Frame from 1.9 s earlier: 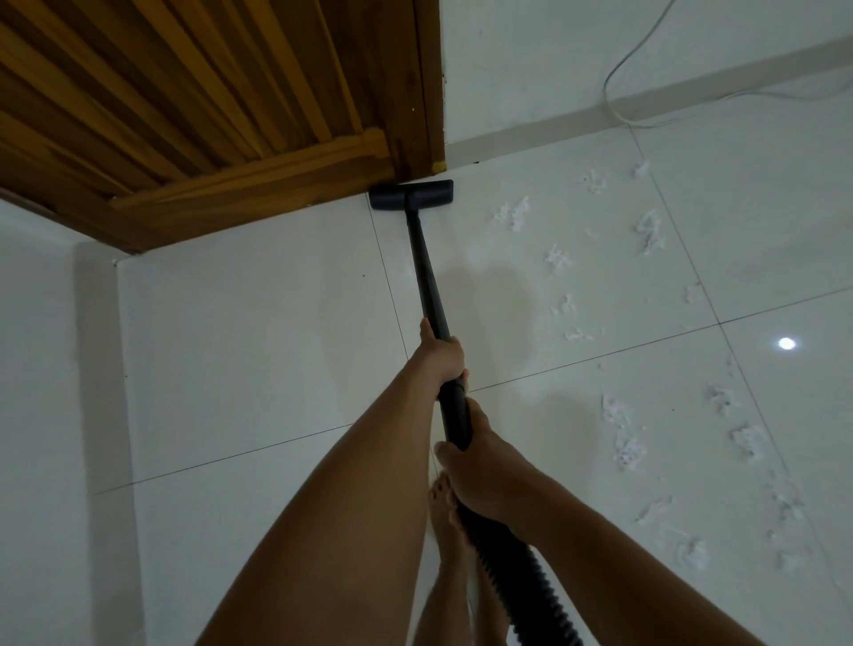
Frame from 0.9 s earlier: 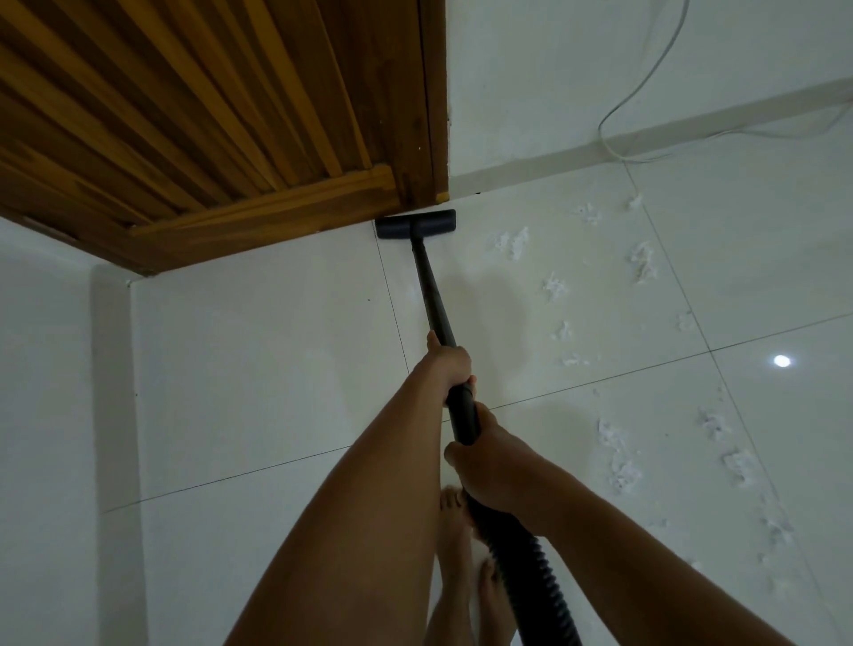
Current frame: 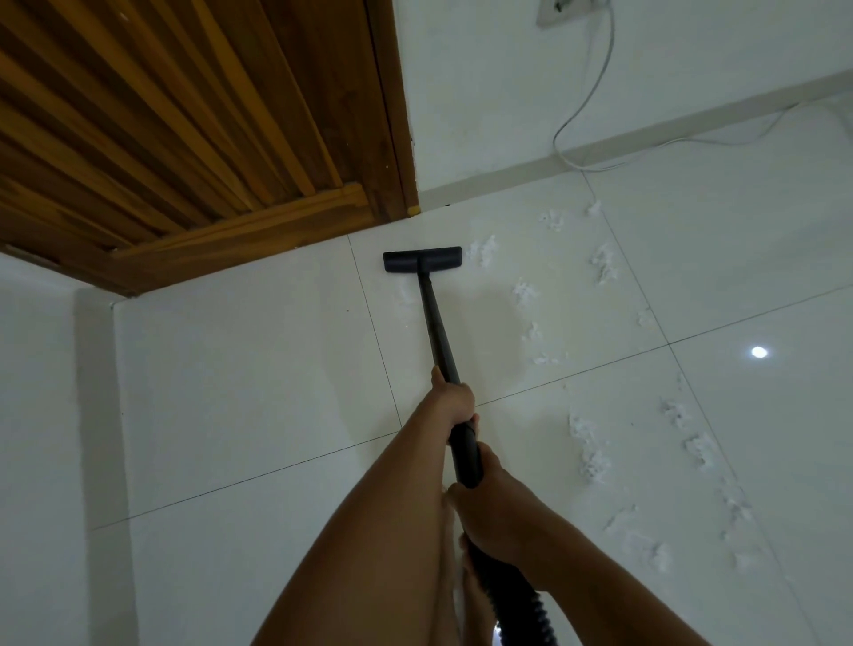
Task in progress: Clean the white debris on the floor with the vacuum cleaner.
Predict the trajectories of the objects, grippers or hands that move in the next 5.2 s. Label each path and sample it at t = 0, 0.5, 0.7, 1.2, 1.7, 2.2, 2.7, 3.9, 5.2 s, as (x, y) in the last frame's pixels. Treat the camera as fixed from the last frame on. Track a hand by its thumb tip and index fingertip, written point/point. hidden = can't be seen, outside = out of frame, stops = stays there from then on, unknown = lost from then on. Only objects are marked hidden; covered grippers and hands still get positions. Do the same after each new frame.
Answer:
black vacuum wand with floor nozzle: (440, 342) (442, 315) (442, 315) (429, 321) (441, 288) (456, 291) (463, 388) outside outside
left hand: (461, 391)/(433, 366) (458, 359)/(434, 337) (459, 360)/(435, 338) (444, 368)/(424, 349) (458, 338)/(438, 322) (472, 338)/(445, 322) (484, 427)/(452, 402) outside outside
right hand: (461, 479)/(473, 436) (455, 435)/(465, 404) (453, 437)/(466, 403) (428, 457)/(442, 412) (454, 418)/(462, 377) (483, 422)/(477, 385) (502, 548)/(505, 498) outside outside

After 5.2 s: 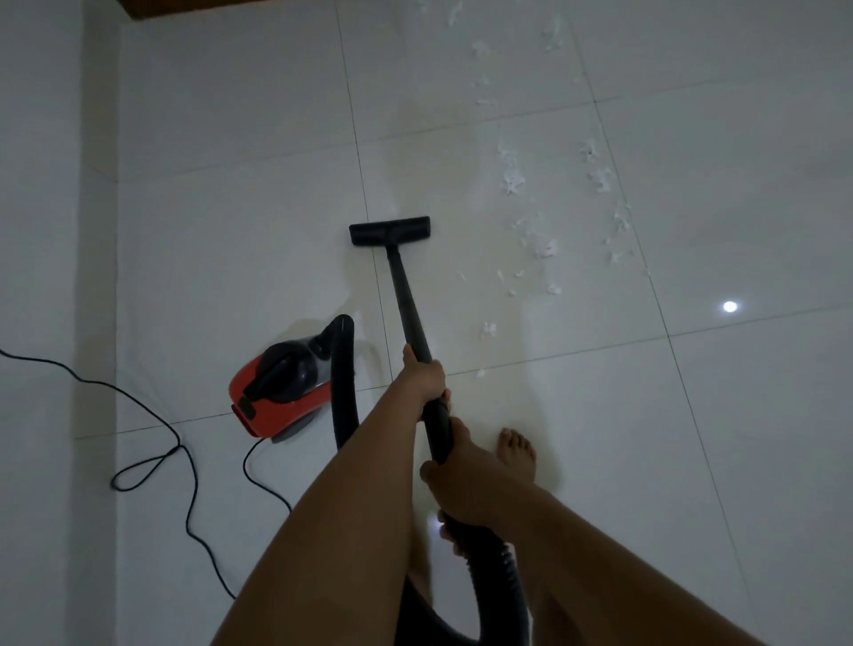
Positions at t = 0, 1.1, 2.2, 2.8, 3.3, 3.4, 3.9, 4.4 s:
black vacuum wand with floor nozzle: (411, 321) (353, 466) outside (288, 632) (320, 577) (324, 568) (297, 634) outside
left hand: (434, 366)/(409, 345) (371, 507)/(362, 475) outside/(279, 629) outside/(303, 587) (293, 645)/(306, 581) (294, 641)/(306, 579) outside/(309, 599) outside/(301, 609)
right hand: (426, 466)/(444, 410) outside/(337, 606) outside outside unknown

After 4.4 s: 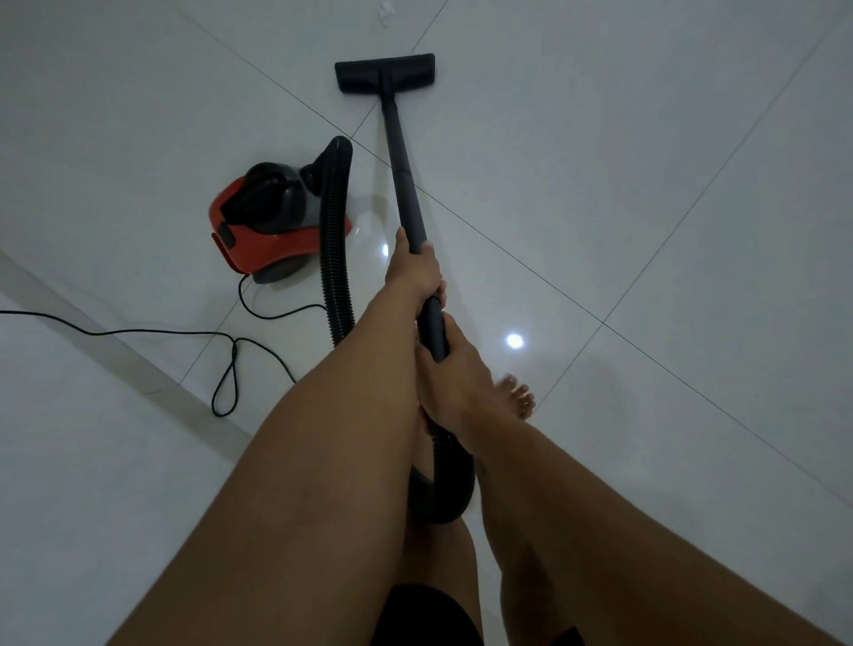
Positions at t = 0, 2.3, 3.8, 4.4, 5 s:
black vacuum wand with floor nozzle: (408, 204) (376, 111) outside outside outside
left hand: (425, 248)/(410, 229) (410, 188)/(382, 173) outside outside outside
right hand: (420, 336)/(432, 303) (402, 264)/(417, 231) outside outside outside

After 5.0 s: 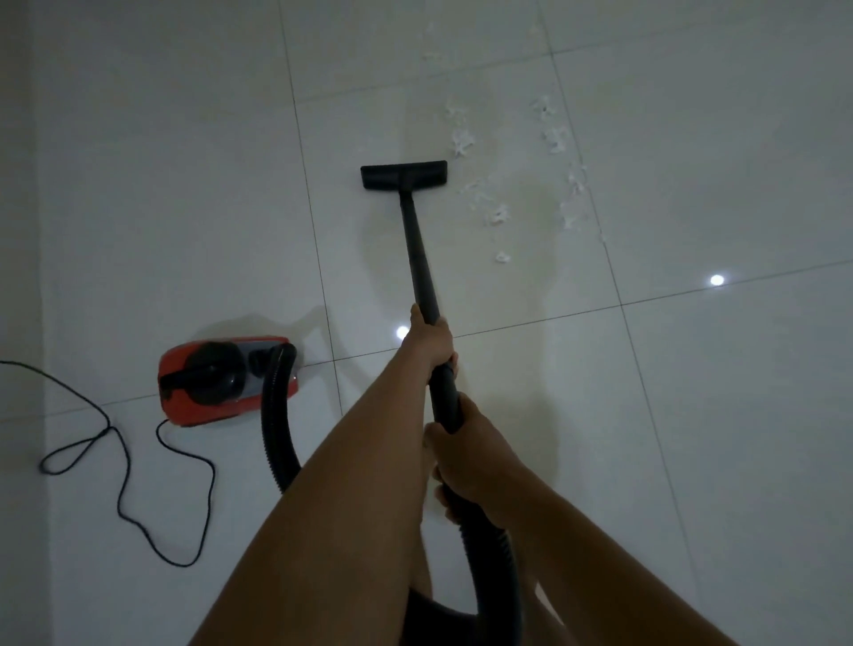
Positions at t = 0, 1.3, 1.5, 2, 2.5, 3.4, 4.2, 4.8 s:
black vacuum wand with floor nozzle: (421, 276) (513, 488) (534, 493) (575, 419) (586, 352) (557, 244) (575, 251) (545, 221)
left hand: (442, 322)/(417, 304) (526, 526)/(492, 485) (547, 528)/(514, 487) (590, 465)/(556, 435) (598, 398)/(559, 376) (568, 291)/(531, 275) (582, 299)/(553, 286) (560, 275)/(529, 262)
right hand: (429, 426)/(436, 400) outside outside outside/(612, 590) (650, 536)/(645, 479) (613, 371)/(618, 329) (641, 391)/(626, 355) (604, 361)/(595, 333)

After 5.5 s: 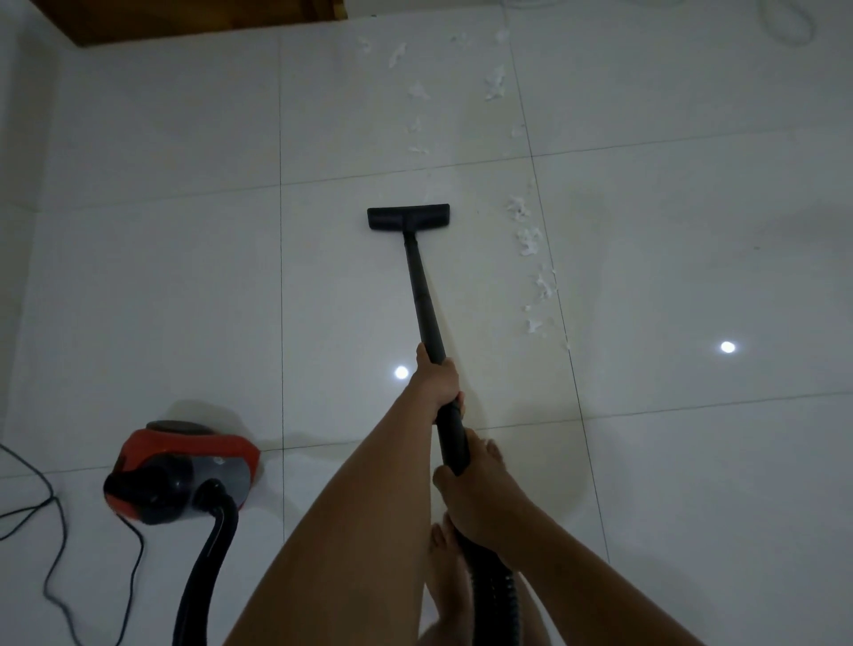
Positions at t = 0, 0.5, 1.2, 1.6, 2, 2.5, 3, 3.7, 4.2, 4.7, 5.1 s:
black vacuum wand with floor nozzle: (426, 316) (433, 263) (422, 220) (397, 157) (384, 110) (380, 89) (391, 76) (396, 14) outside outside outside
left hand: (447, 363)/(429, 345) (453, 312)/(433, 297) (444, 270)/(422, 259) (421, 214)/(404, 208) (405, 167)/(391, 164) (401, 141)/(386, 140) (415, 134)/(395, 134) (416, 70)/(397, 73) (402, 41)/(384, 44) (389, 23)/(375, 26) (389, 26)/(378, 29)
right hand: (444, 472)/(448, 433) (449, 390)/(457, 362) (440, 333)/(450, 309) (409, 245)/(423, 236) (390, 187)/(405, 179) (384, 163)/(400, 145) (401, 150)/(408, 126) (405, 66)/(412, 57) (393, 50)/(404, 51) (375, 31)/(386, 20) (363, 21)/(378, 16)

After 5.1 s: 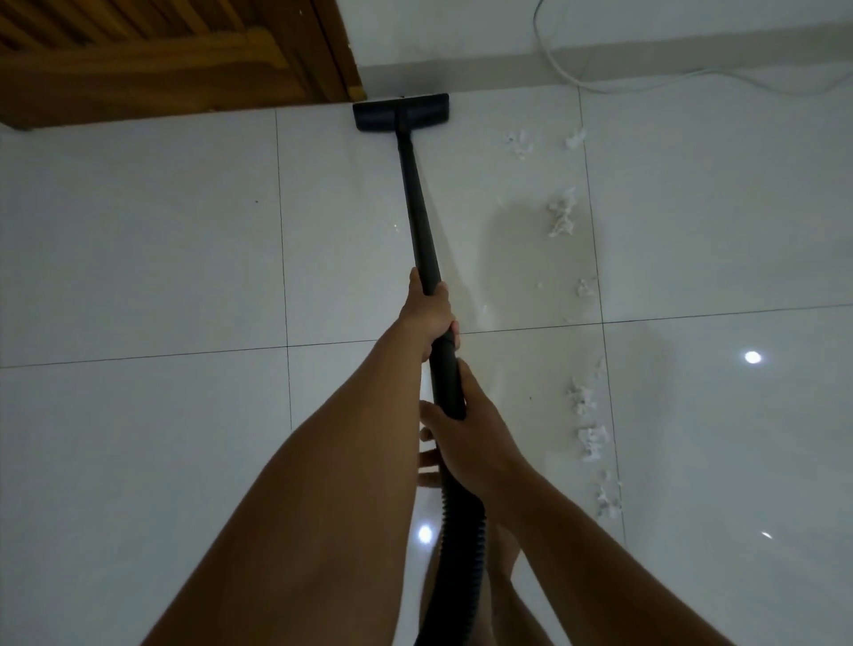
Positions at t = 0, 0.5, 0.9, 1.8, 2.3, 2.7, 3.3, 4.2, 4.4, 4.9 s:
black vacuum wand with floor nozzle: (422, 240) (433, 250) (441, 248) (465, 306) (503, 432) (527, 555) outside outside outside outside
left hand: (443, 289)/(423, 269) (455, 305)/(430, 278) (463, 303)/(437, 279) (483, 356)/(461, 327) (523, 471)/(503, 432) (544, 576)/(518, 522) outside/(545, 634) outside outside outside
right hand: (415, 405)/(436, 358) (441, 430)/(449, 377) (449, 420)/(458, 374) (470, 492)/(474, 457) outside/(534, 605) outside outside outside outside outside

